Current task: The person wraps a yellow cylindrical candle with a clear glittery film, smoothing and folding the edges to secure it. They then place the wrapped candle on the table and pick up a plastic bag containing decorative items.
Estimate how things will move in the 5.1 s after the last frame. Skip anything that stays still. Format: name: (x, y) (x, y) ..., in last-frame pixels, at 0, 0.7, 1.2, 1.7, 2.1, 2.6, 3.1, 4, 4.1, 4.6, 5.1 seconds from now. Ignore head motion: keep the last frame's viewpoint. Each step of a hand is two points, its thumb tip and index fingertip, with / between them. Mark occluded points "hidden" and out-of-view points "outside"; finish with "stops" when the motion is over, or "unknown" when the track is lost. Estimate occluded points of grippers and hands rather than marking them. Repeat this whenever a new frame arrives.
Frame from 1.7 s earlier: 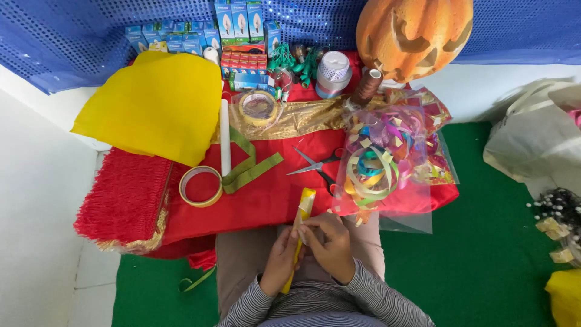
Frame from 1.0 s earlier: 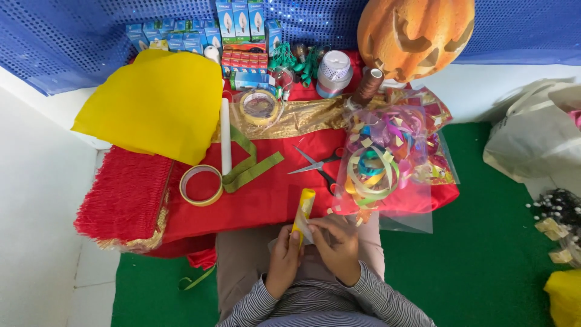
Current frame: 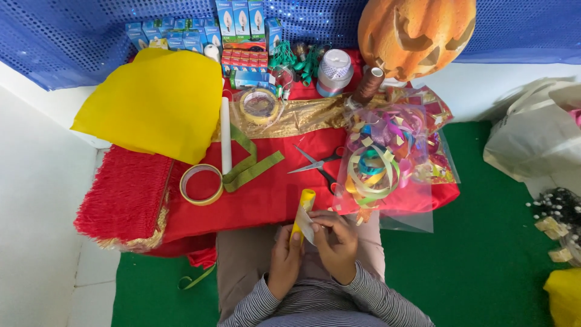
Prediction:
yellow cylindrical candle: (298, 233) (296, 240) (295, 244) (296, 245) (295, 242) (298, 240) (294, 240) (292, 245) (293, 246) (296, 240) (299, 239)
clear glittery film strip: (306, 227) (304, 230) (304, 233) (304, 236) (300, 240) (285, 238) (288, 243) (309, 235) (311, 234) (310, 242) (309, 244)
left hand: (296, 233)/(303, 235) (291, 230)/(306, 233) (289, 227)/(309, 241) (286, 226)/(313, 238) (284, 225)/(303, 249) (287, 242)/(306, 263) (286, 243)/(306, 269) (280, 234)/(313, 236) (283, 237)/(310, 248) (293, 239)/(308, 233) (292, 239)/(308, 237)
right hand: (315, 223)/(311, 221) (309, 225)/(310, 226) (308, 224)/(308, 226) (307, 229)/(309, 231) (300, 238)/(296, 233) (287, 244)/(284, 232) (293, 245)/(288, 238) (315, 231)/(312, 231) (316, 229)/(312, 229) (312, 239)/(310, 234) (312, 243)/(307, 241)

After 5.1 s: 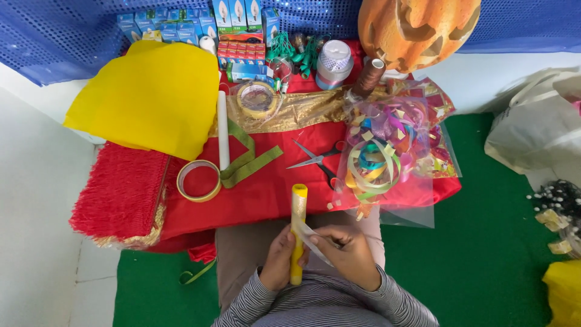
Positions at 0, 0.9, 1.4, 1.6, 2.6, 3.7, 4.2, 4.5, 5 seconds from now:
yellow cylindrical candle: (298, 234) (295, 240) (295, 241) (295, 242) (295, 246) (295, 253) (307, 228) (304, 228) (298, 226)
clear glittery film strip: (308, 239) (308, 238) (308, 241) (307, 242) (306, 244) (304, 253) (319, 236) (317, 235) (312, 235)
left hand: (291, 234)/(307, 232) (285, 229)/(305, 250) (285, 228)/(304, 254) (284, 226)/(303, 258) (282, 227)/(304, 254) (289, 233)/(303, 264) (305, 241)/(305, 232) (304, 239)/(306, 231) (294, 234)/(304, 233)
right hand: (311, 239)/(306, 236) (310, 232)/(308, 230) (305, 233)/(309, 233) (302, 235)/(307, 235) (307, 233)/(312, 237) (303, 244)/(291, 233) (316, 224)/(312, 218) (315, 223)/(316, 221) (313, 225)/(314, 228)

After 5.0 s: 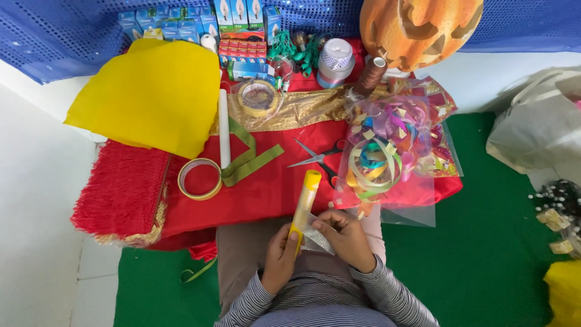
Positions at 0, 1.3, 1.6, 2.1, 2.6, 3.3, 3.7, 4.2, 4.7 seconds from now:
left hand: (295, 232)/(305, 232) (290, 229)/(307, 242) (291, 228)/(307, 244) (292, 230)/(303, 250) (294, 226)/(310, 252) (296, 229)/(305, 248) (293, 228)/(302, 246) (291, 226)/(302, 251) (285, 226)/(297, 252)
right hand: (314, 223)/(314, 227) (314, 223)/(315, 230) (316, 225)/(317, 232) (310, 225)/(314, 232) (311, 222)/(303, 217) (306, 225)/(310, 222) (308, 231)/(307, 235) stops

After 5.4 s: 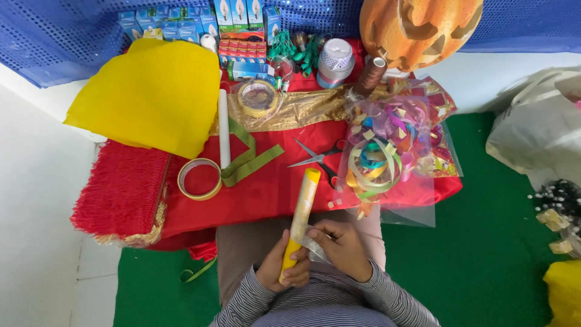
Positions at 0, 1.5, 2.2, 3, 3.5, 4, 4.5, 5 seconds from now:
yellow cylindrical candle: (299, 226) (313, 219) (306, 215) (305, 221) (314, 214) (302, 202) (295, 200) (296, 200)
clear glittery film strip: (309, 241) (317, 239) (315, 239) (312, 244) (320, 235) (312, 230) (310, 225) (309, 224)
left hand: (286, 230)/(292, 260) (308, 243)/(304, 232) (298, 236)/(310, 237) (293, 235)/(306, 251) (304, 238)/(306, 237) (294, 233)/(303, 243) (288, 230)/(301, 242) (285, 226)/(301, 242)
right hand: (309, 231)/(307, 236) (315, 225)/(324, 235) (313, 227)/(316, 234) (307, 233)/(302, 219) (315, 221)/(309, 216) (312, 224)/(317, 229) (315, 223)/(316, 228) (317, 220)/(322, 230)

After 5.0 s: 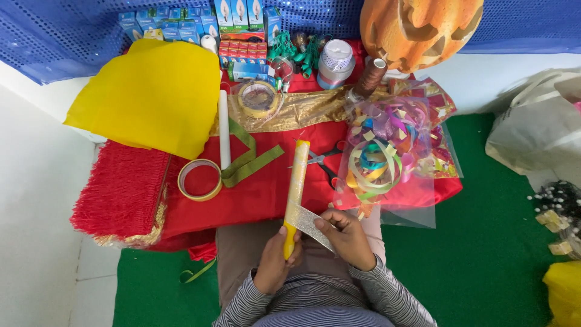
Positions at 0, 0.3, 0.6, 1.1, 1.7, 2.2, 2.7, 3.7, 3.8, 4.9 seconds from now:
yellow cylindrical candle: (295, 200) (299, 204) (302, 205) (304, 206) (306, 204) (313, 204) (316, 200) (309, 198) (309, 198) (317, 205)
clear glittery film strip: (309, 224) (310, 229) (311, 233) (309, 238) (310, 241) (317, 237) (316, 233) (314, 236) (314, 237) (315, 248)
left hand: (285, 226)/(300, 242) (286, 230)/(293, 249) (289, 232)/(294, 251) (288, 232)/(290, 252) (288, 231)/(289, 249) (299, 228)/(306, 248) (306, 238)/(301, 237) (295, 237)/(306, 254) (294, 237)/(306, 255) (296, 238)/(305, 267)
right hand: (316, 220)/(321, 230) (312, 220)/(315, 228) (309, 221)/(310, 227) (305, 228)/(302, 229) (304, 226)/(289, 220) (313, 225)/(300, 221) (314, 221)/(309, 215) (313, 223)/(313, 227) (312, 224)/(313, 228) (315, 240)/(299, 233)

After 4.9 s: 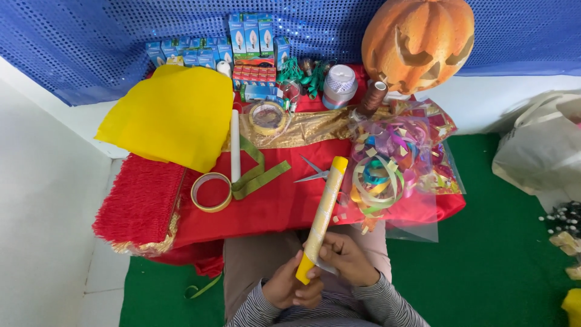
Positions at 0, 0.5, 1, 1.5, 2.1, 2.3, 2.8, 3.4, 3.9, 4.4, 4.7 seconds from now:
yellow cylindrical candle: (322, 219) (320, 216) (305, 204) (307, 204) (310, 209) (311, 210) (298, 204) (293, 204) (288, 202) (283, 202) (287, 205)
clear glittery film strip: (320, 261) (317, 251) (312, 249) (311, 250) (309, 252) (310, 254) (307, 244) (301, 238) (301, 238) (301, 240) (302, 242)
left hand: (302, 251)/(310, 279) (311, 254)/(303, 257) (296, 246)/(312, 250) (292, 243)/(308, 257) (291, 244)/(307, 266) (293, 244)/(309, 267) (299, 245)/(304, 260) (289, 239)/(307, 248) (283, 242)/(300, 251) (277, 243)/(299, 255) (279, 247)/(303, 260)
right hand: (320, 252)/(304, 246) (316, 242)/(309, 237) (312, 240)/(317, 243) (312, 244)/(320, 248) (310, 247)/(309, 242) (310, 248)/(299, 243) (309, 242)/(307, 243) (301, 248)/(305, 253) (307, 245)/(306, 251) (313, 240)/(310, 245) (310, 239)/(309, 247)

